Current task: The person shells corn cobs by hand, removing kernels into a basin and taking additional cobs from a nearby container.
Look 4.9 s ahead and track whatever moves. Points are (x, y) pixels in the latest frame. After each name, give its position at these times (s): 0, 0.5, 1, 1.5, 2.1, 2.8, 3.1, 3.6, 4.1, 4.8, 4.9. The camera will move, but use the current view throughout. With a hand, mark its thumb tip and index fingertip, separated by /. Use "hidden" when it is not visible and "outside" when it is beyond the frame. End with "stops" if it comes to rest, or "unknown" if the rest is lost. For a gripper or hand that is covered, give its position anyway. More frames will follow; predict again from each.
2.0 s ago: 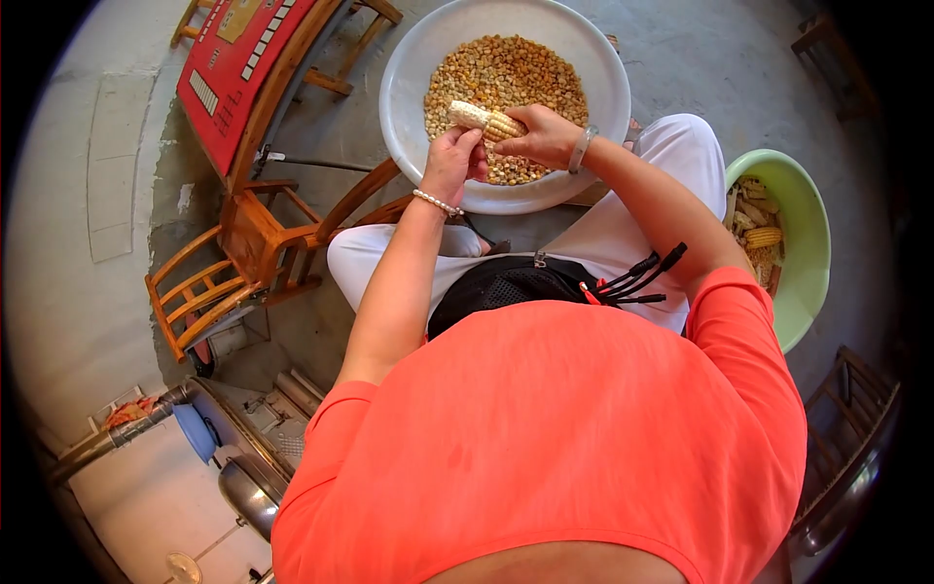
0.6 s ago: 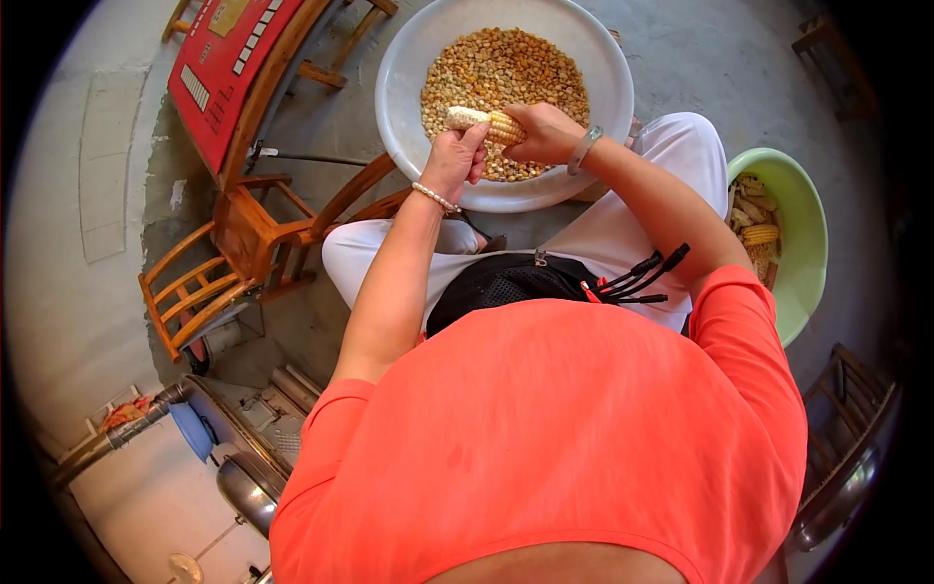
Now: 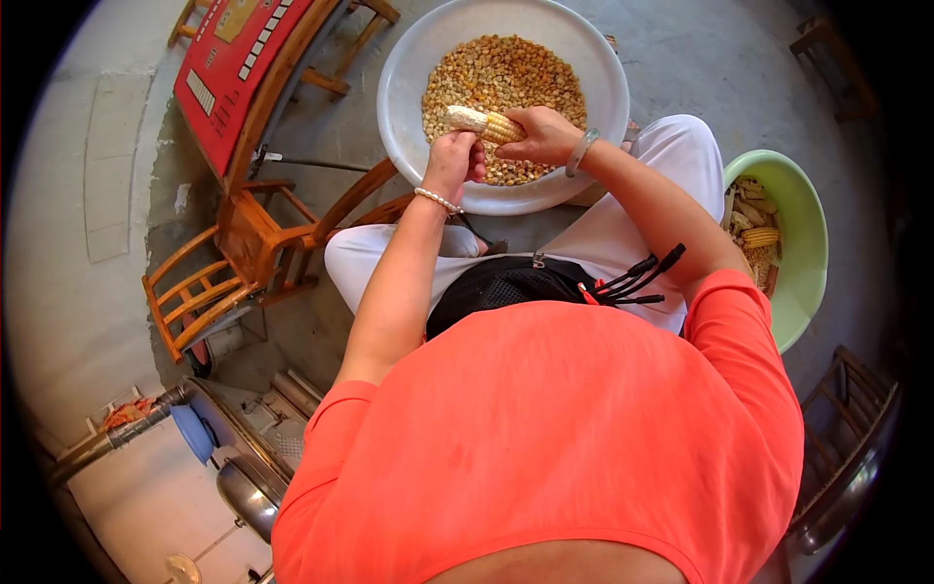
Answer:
left hand: (473, 133)/(480, 148) (477, 121)/(477, 139) (487, 121)/(480, 146) (483, 132)/(480, 146) (469, 127)/(471, 126) (472, 120)/(477, 136) (483, 121)/(481, 141) (482, 125)/(482, 148) (483, 124)/(484, 152) (470, 126)/(479, 129) (470, 123)/(479, 132)
right hand: (503, 155)/(510, 135) (509, 149)/(511, 123) (508, 156)/(510, 134) (508, 158)/(507, 137) (503, 149)/(509, 126) (502, 168)/(501, 150) (508, 164)/(507, 152) (510, 169)/(512, 160) (511, 168)/(512, 160) (499, 152)/(500, 143) (499, 154)/(503, 142)

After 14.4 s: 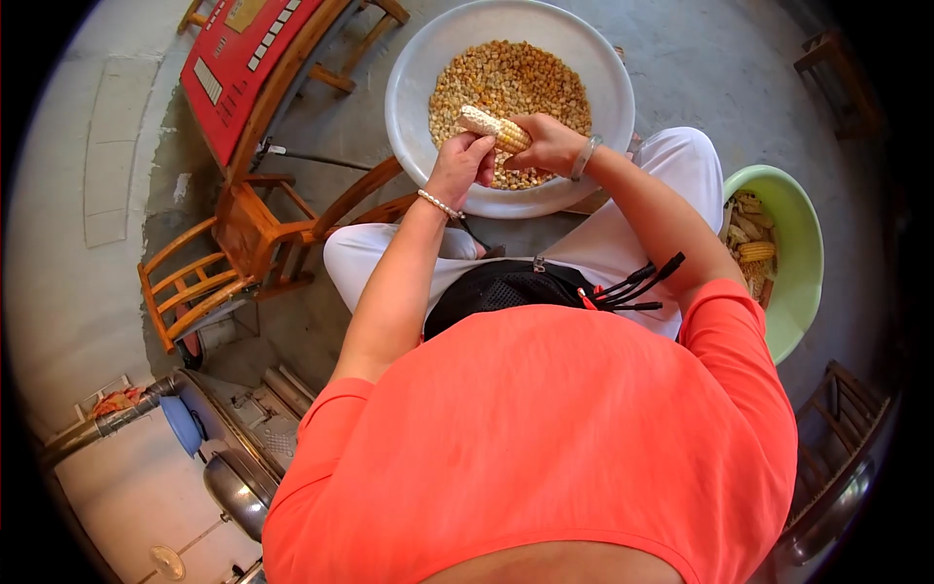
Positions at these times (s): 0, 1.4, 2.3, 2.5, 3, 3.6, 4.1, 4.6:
left hand: (489, 136)/(493, 151) (492, 124)/(488, 149) (479, 136)/(486, 141) (483, 135)/(485, 131) (479, 130)/(479, 127) (489, 128)/(488, 146) (485, 132)/(487, 145) (481, 125)/(481, 127)
right hand: (510, 165)/(509, 147) (513, 162)/(511, 137) (510, 163)/(512, 139) (512, 156)/(516, 133) (513, 155)/(514, 129) (513, 160)/(514, 134) (511, 163)/(510, 140) (507, 151)/(510, 130)

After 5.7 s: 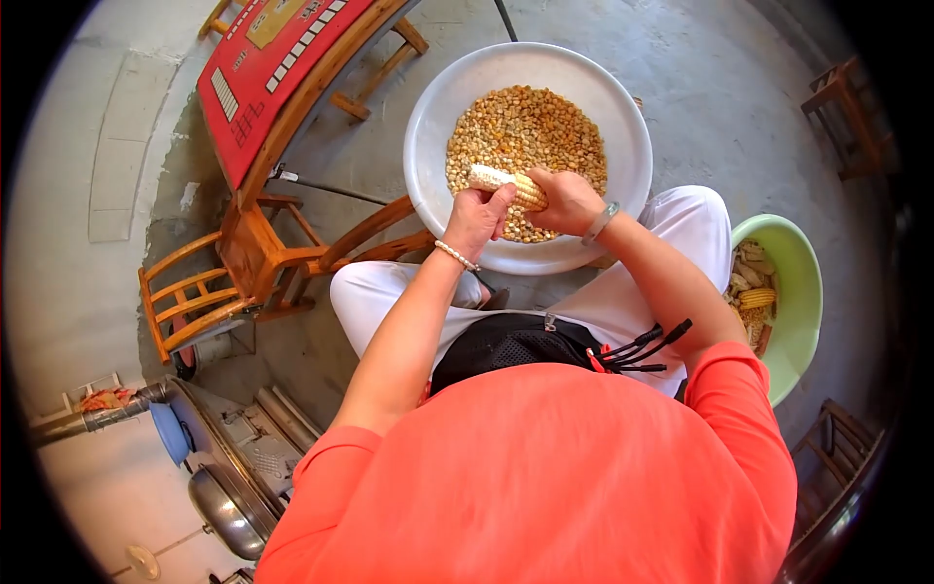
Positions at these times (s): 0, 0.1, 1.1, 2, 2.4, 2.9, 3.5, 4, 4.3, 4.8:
right hand: (534, 213)/(534, 189) (534, 216)/(533, 192) (530, 219)/(535, 187) (535, 223)/(531, 200) (534, 228)/(524, 207) (519, 214)/(523, 192) (521, 219)/(528, 193) (526, 229)/(524, 207) (520, 221)/(518, 203) (527, 207)/(537, 182)

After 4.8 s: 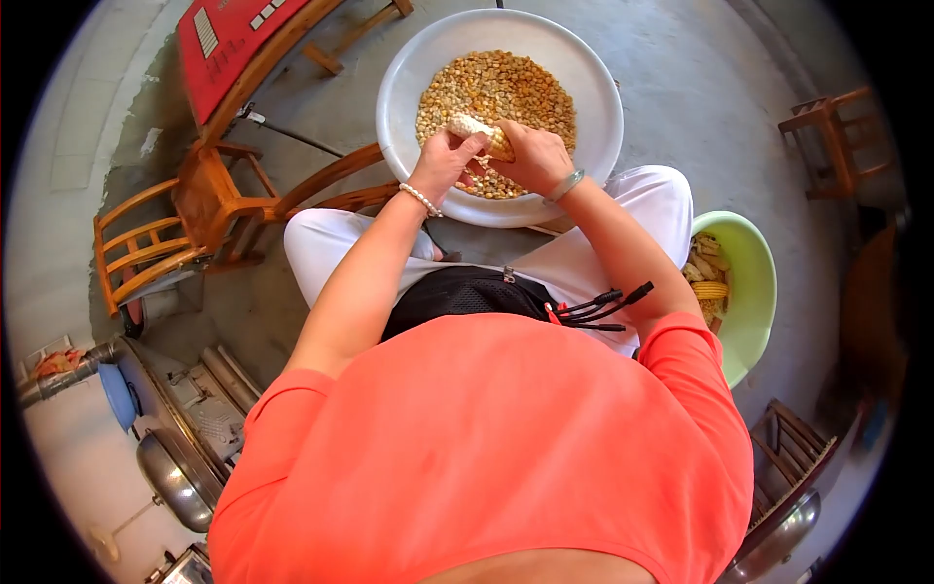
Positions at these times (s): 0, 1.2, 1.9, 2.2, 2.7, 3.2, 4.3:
left hand: (484, 136)/(483, 139) (493, 140)/(482, 156) (489, 146)/(485, 161) (467, 132)/(466, 130) (490, 136)/(480, 158) (487, 140)/(481, 155) (476, 141)/(478, 142)
right hand: (496, 160)/(508, 137) (501, 162)/(504, 142) (494, 177)/(491, 159) (494, 161)/(496, 143) (498, 162)/(508, 140) stops

